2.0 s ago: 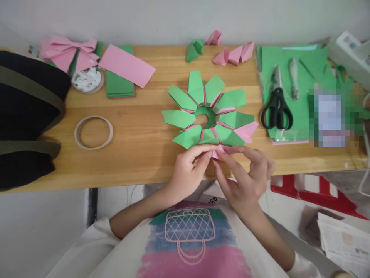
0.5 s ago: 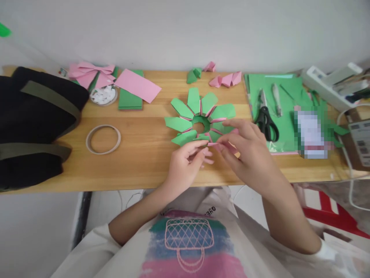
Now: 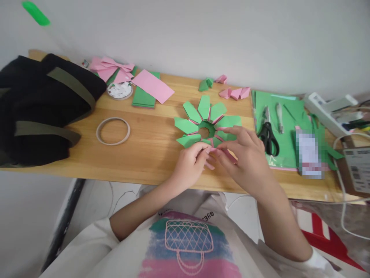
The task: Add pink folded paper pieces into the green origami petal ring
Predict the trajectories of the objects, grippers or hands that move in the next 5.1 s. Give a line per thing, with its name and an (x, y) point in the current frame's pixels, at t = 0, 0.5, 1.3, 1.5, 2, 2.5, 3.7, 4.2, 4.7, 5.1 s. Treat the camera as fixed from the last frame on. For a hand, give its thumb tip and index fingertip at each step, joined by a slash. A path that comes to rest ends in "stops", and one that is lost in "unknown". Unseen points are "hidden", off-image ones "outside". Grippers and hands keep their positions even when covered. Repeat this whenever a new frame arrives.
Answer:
pink folded paper piece: (213, 151) (214, 149) (217, 150) (219, 152) (223, 154) (223, 159) (226, 163) (225, 164) (223, 163) (215, 160)
left hand: (212, 149)/(213, 153) (205, 154)/(210, 148) (213, 155)/(217, 145) (215, 152)/(219, 150) (217, 151)/(222, 152) (216, 159)/(222, 158) (216, 164)/(223, 160) (213, 165)/(220, 161) (210, 168)/(216, 160) (206, 166)/(209, 163)
right hand: (218, 149)/(216, 151) (217, 147)/(216, 150) (219, 149)/(216, 152) (221, 150)/(217, 152) (222, 153)/(222, 150) (225, 161)/(224, 159) (226, 166)/(228, 165) (226, 166)/(227, 172) (225, 166)/(226, 173) (223, 163)/(218, 164)

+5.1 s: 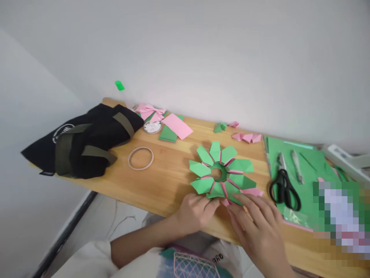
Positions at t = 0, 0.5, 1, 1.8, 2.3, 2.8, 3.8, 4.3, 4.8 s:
pink folded paper piece: (226, 202) (228, 206) (234, 215) stops
white tape roll: (141, 158) (142, 157) (199, 242) (211, 239) (222, 258) (224, 250) outside (220, 235) (207, 247)
black-handled scissors: (283, 182) (283, 182) (283, 182) (283, 182) (283, 182) (283, 182) (284, 180) outside (296, 266)
left hand: (216, 207)/(219, 203) (148, 164)/(151, 166) (177, 268)/(176, 255) (205, 266)/(212, 237) outside/(236, 268) (213, 270)/(220, 269) outside/(244, 258) (237, 223)/(233, 190) (226, 229)/(237, 197)
right hand: (233, 208)/(229, 207) (225, 217)/(223, 208) (212, 220)/(211, 208) (214, 214)/(209, 201) (234, 225)/(227, 214) (236, 221)/(228, 212) (285, 177)/(287, 180) outside/(323, 240) outside/(282, 262)

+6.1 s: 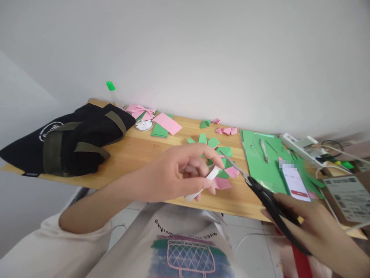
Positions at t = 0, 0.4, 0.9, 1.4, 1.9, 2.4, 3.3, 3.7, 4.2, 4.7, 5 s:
green origami petal ring: (210, 154) (210, 154) (210, 154) (210, 154) (210, 154) (210, 154) (211, 145) (212, 139) (213, 141) (211, 184) (209, 192)
pink folded paper piece: (223, 183) (223, 183) (223, 183) (223, 183) (223, 183) (223, 183) (222, 159) (221, 146) (228, 141) (227, 183) (226, 193)
white tape roll: (203, 184) (141, 152) (135, 153) stops
black-handled scissors: (260, 192) (267, 158) (256, 158) stops
small white tape piece: hidden hidden hidden (205, 186) (210, 200) hidden hidden hidden hidden hidden (223, 193)
left hand: (210, 182)/(219, 170) (147, 155)/(154, 144) (150, 154)/(153, 148) (205, 186)/(210, 187) (208, 201)/(222, 183) (202, 196)/(206, 192) (217, 160)/(219, 156) (216, 153)/(218, 149) (221, 146)/(221, 146) (220, 187)/(225, 190) (217, 193)/(225, 198)
right hand: (263, 203)/(273, 213) (264, 163)/(271, 170) (255, 162)/(258, 168) (220, 192)/(214, 188) (215, 203)/(213, 201) (227, 205)/(228, 197) (221, 161)/(223, 144) (221, 150)/(224, 132) (240, 140)/(240, 127) (236, 187)/(236, 195) (227, 188)/(226, 197)

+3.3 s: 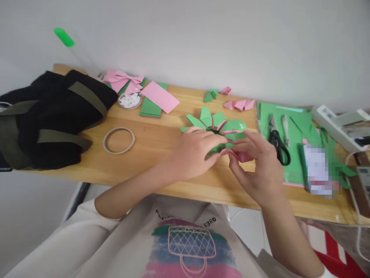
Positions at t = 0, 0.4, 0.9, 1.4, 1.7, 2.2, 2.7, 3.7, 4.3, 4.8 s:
green origami petal ring: (216, 133) (218, 127) (219, 135) (211, 203) (208, 212) (208, 197) (208, 194) (212, 194) (217, 197) (221, 197)
pink folded paper piece: (232, 154) (232, 134) (246, 128) (240, 209) (236, 225) (237, 204) (238, 198) (242, 188) (248, 185) (255, 183)
small white tape piece: hidden hidden hidden hidden (230, 213) (233, 200) (230, 193) (232, 185) (236, 183) (240, 176)
left hand: (223, 151)/(226, 145) (223, 140)/(227, 134) (232, 133)/(233, 133) (226, 200)/(232, 203) (221, 209)/(231, 216) (223, 195)/(235, 202) (224, 190)/(231, 198) (233, 194)/(230, 189) (237, 185)/(230, 196) (243, 186)/(232, 199)
right hand: (229, 153)/(236, 131) (231, 136)/(239, 110) (270, 128)/(279, 104) (255, 212)/(252, 223) (237, 208)/(234, 218) (242, 192)/(237, 207) (245, 187)/(244, 208) (262, 185)/(247, 175) (245, 190)/(251, 199) (247, 188)/(256, 195)

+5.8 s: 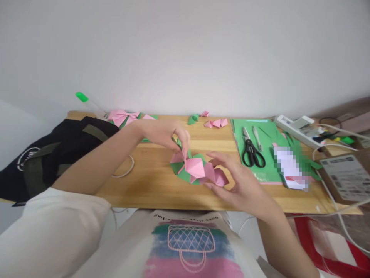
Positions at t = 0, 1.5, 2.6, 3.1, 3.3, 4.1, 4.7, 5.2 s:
green origami petal ring: (190, 162) (187, 162) (179, 163) (180, 162) (180, 161) (181, 162) (180, 162) (185, 161)
pink folded paper piece: (195, 167) (184, 185) (181, 186) (184, 189) (183, 187) (182, 185) (181, 182) (173, 181)
small white tape piece: hidden (187, 173) hidden hidden hidden hidden hidden (124, 134)
left hand: (181, 157)/(186, 163) (182, 159)/(183, 164) (178, 180)/(171, 186) (184, 179)/(174, 186) (184, 175)/(175, 185) (179, 178)/(175, 185) (176, 175)/(173, 184) (125, 135)/(124, 139)
right hand: (208, 183)/(206, 156) (194, 180)/(197, 188) (184, 184)/(184, 191) (185, 180)/(189, 186) (185, 179)/(185, 187) (185, 181)/(188, 189) (185, 181)/(188, 188) (186, 175)/(190, 182)

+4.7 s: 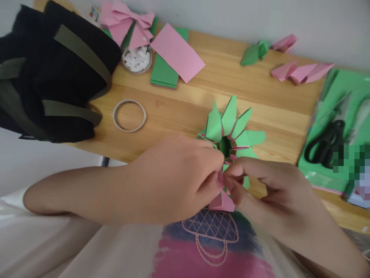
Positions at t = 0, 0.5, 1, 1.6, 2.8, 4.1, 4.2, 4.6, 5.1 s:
green origami petal ring: (226, 146) (234, 146) (233, 148) (235, 151) (242, 169) (233, 136) (235, 134) stops
pink folded paper piece: (221, 184) (206, 174) (205, 170) (206, 170) (247, 207) (252, 173) (250, 174) (247, 173) (245, 174)
left hand: (215, 171)/(207, 183) (126, 64)/(126, 73) (121, 39)/(122, 46) (141, 38)/(140, 44) (231, 195)/(223, 191) (223, 165)/(227, 167) (221, 164)/(227, 166) (219, 161)/(227, 164) (219, 162)/(228, 164)
right hand: (226, 181)/(232, 197) (230, 172)/(237, 187) (231, 168)/(231, 179) (231, 165)/(235, 177) (240, 202)/(246, 198) (249, 171)/(250, 168) (247, 172)/(249, 170) (243, 172)/(244, 170) (243, 172)/(242, 170)

